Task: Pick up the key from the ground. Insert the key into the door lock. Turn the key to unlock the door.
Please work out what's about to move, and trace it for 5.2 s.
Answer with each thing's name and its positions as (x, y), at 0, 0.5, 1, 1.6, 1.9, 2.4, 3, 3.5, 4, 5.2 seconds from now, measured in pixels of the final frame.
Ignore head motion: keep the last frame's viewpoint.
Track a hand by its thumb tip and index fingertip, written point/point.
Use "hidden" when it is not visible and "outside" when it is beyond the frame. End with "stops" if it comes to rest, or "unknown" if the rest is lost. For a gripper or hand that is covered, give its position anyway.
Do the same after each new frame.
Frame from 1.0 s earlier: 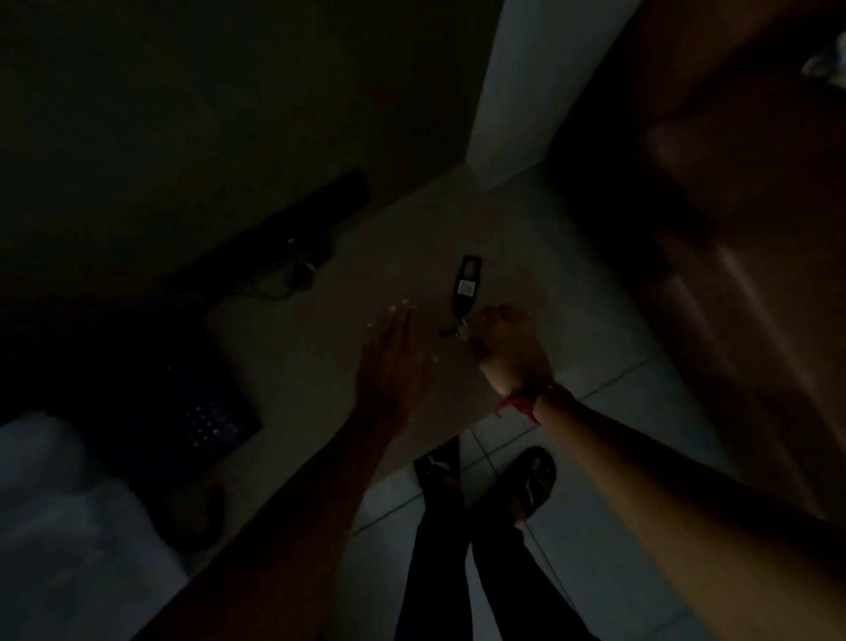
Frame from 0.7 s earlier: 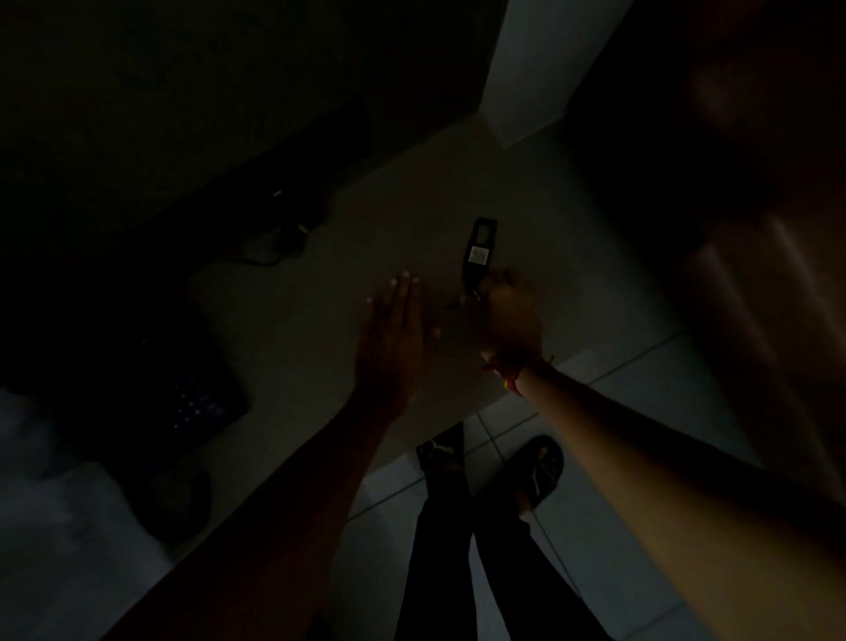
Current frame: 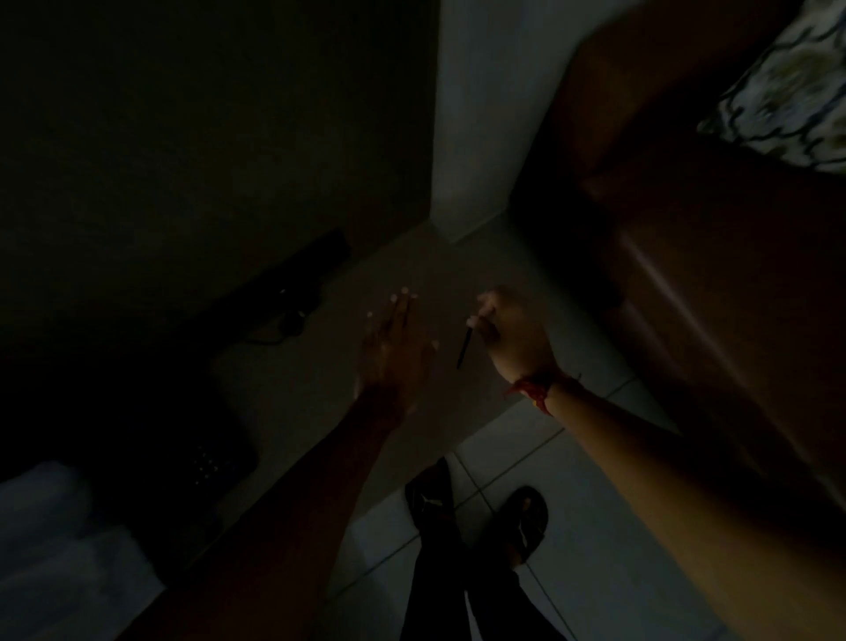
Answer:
key with black tag: (467, 341) (780, 177) hidden hidden hidden hidden hidden hidden hidden hidden
left hand: (430, 340)/(409, 295) (672, 110)/outside unknown
right hand: (473, 314)/(482, 317) (821, 101)/outside unknown

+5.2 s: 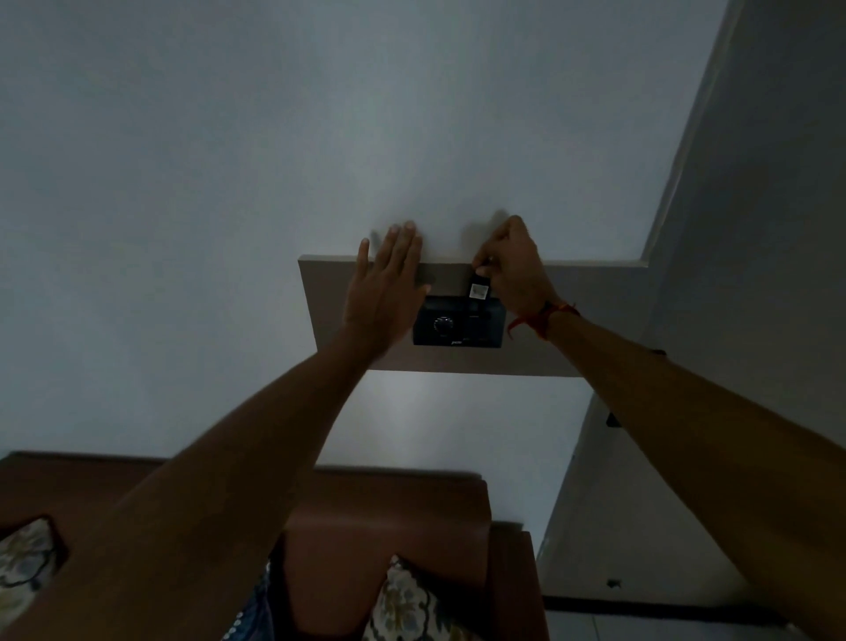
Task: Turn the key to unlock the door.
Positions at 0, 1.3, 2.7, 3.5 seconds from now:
key with black tag: (478, 289) (475, 301) (471, 300) (475, 308)
left hand: (426, 286)/(411, 235) (429, 290)/(412, 241) (432, 286)/(416, 238) (434, 304)/(418, 254)
right hand: (490, 271)/(488, 270) (466, 278)/(489, 280) (473, 286)/(465, 282) (489, 311)/(478, 292)

